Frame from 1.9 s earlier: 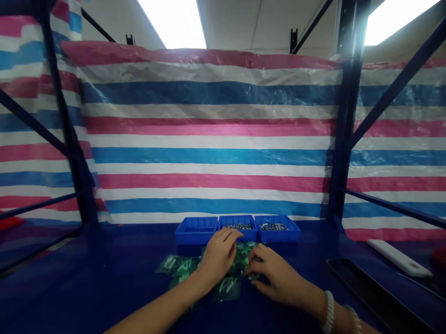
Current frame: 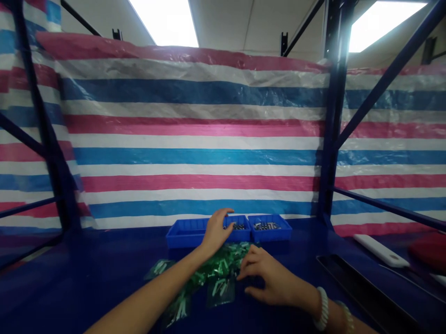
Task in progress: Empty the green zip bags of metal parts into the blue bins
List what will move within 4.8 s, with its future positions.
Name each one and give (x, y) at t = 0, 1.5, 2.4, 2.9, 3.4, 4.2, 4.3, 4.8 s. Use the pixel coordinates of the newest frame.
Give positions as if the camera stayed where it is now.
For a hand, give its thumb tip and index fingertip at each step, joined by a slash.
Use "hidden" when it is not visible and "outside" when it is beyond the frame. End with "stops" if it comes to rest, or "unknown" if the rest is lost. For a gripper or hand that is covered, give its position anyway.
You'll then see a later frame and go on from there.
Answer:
small metal part: hidden hidden hidden (243, 261) (242, 266) (238, 254) (236, 232) hidden
left hand: (231, 224)/(236, 215) (243, 271)/(241, 260) (229, 247)/(238, 238) (247, 265)/(244, 263) (241, 270)/(240, 267) unknown
right hand: (247, 295)/(236, 285) (245, 259)/(246, 264) (247, 277)/(238, 279) (248, 264)/(246, 264) (245, 266)/(239, 269) (243, 256)/(240, 272) (247, 247)/(243, 262) (245, 285)/(238, 282)

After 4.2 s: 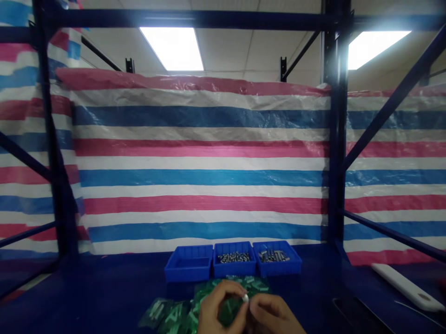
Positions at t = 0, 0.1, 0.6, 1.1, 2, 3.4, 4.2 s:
small metal part: (245, 298) (242, 269) hidden hidden hidden hidden hidden
right hand: (252, 303)/(249, 321) (255, 290)/(251, 307) outside/(246, 333) (253, 326)/(242, 323) outside/(248, 332) (246, 321)/outside outside/(244, 328)

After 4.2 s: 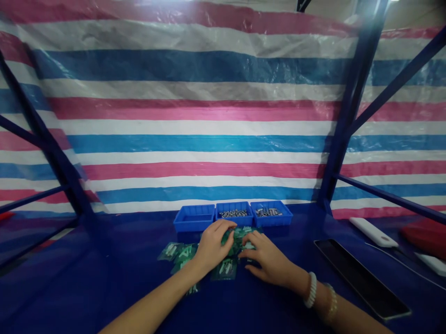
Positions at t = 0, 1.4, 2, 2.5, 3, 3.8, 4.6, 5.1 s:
left hand: (232, 232)/(238, 227) (247, 248)/(244, 241) (236, 207)/(237, 202) (232, 232)/(233, 227) (230, 234)/(233, 232) (242, 258)/(247, 254) (237, 225)/(243, 224) (231, 239)/(240, 230)
right hand: (248, 266)/(239, 259) (248, 240)/(247, 249) (247, 243)/(245, 246) (247, 263)/(242, 260) (253, 265)/(247, 265) (248, 254)/(246, 257) (246, 255)/(240, 256) (245, 263)/(240, 264)

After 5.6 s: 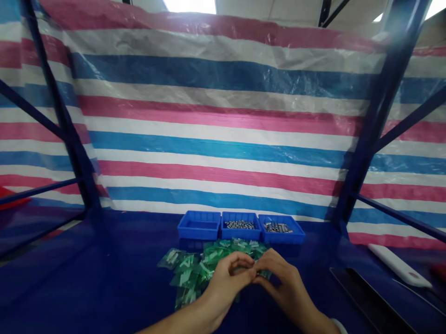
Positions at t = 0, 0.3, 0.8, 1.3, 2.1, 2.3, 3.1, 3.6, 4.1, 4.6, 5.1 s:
single green zip bag: hidden hidden hidden (263, 273) (269, 275) (267, 273) (272, 282) stops
small metal part: hidden (254, 268) (255, 264) (249, 231) hidden hidden hidden hidden hidden hidden hidden
left hand: (259, 272)/(253, 265) (255, 264)/(248, 260) (256, 273)/(254, 269) (246, 234)/(250, 230) (240, 272)/(247, 262) (241, 266)/(248, 259) (240, 263)/(250, 255) (252, 266)/(258, 258) (258, 269)/(257, 265) (256, 253)/(261, 253) (244, 245)/(254, 238)
right hand: (253, 276)/(253, 278) (258, 270)/(252, 270) (259, 263)/(259, 273) (258, 259)/(253, 267) (267, 282)/(264, 268) (265, 278)/(262, 267) (265, 289)/(256, 285) (262, 263)/(262, 261) (258, 260)/(259, 265) (256, 256)/(257, 272) (253, 267)/(250, 267)

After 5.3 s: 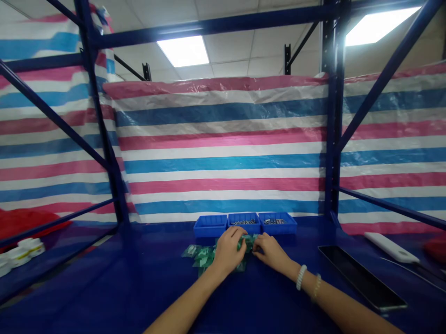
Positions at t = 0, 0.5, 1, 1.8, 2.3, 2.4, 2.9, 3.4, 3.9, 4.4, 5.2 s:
small metal part: hidden (254, 246) (259, 233) (249, 230) (253, 229) (254, 227) (252, 232) (253, 235) hidden hidden hidden
left hand: (242, 239)/(249, 236) (233, 248)/(239, 245) (225, 266)/(233, 264) (240, 241)/(247, 237) (253, 230)/(253, 230) (254, 228)/(252, 229) (252, 228)/(253, 236) (254, 236)/(253, 234) (243, 217)/(249, 216) (232, 243)/(248, 238) (250, 248)/(248, 239)
right hand: (256, 252)/(254, 253) (260, 247)/(257, 246) (262, 233)/(260, 232) (252, 230)/(251, 232) (256, 224)/(254, 232) (257, 223)/(254, 229) (255, 233)/(252, 233) (251, 233)/(252, 242) (259, 232)/(258, 237) (258, 246)/(257, 247) (249, 242)/(250, 245)

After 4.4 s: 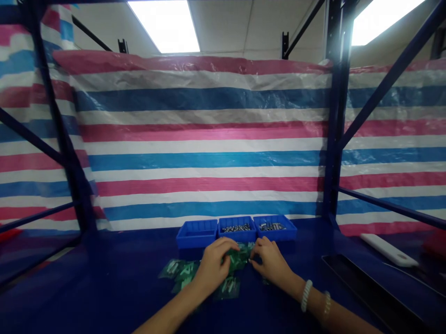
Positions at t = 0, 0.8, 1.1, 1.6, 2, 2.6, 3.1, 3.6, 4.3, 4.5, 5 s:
pile of green zip bags: (201, 271) (201, 271) (201, 271) (201, 271) (211, 272) (220, 271) stops
small metal part: hidden hidden hidden hidden hidden (247, 246) (246, 258) (247, 265) hidden hidden hidden
left hand: (223, 260)/(242, 253) (246, 268)/(243, 255) (244, 263)/(243, 261) (234, 228)/(239, 215) (193, 254)/(196, 240) (222, 277)/(221, 247) (239, 268)/(245, 255) (243, 265)/(249, 263) (225, 234)/(225, 224) (223, 241)/(222, 231) (221, 242)/(223, 237)
right hand: (254, 260)/(252, 262) (244, 261)/(245, 264) (243, 256)/(243, 273) (253, 255)/(249, 260) (247, 264)/(248, 264) (250, 247)/(250, 242) (252, 257)/(241, 245) (245, 256)/(241, 249) (273, 233)/(263, 227) (277, 236)/(266, 229) (276, 236)/(265, 231)

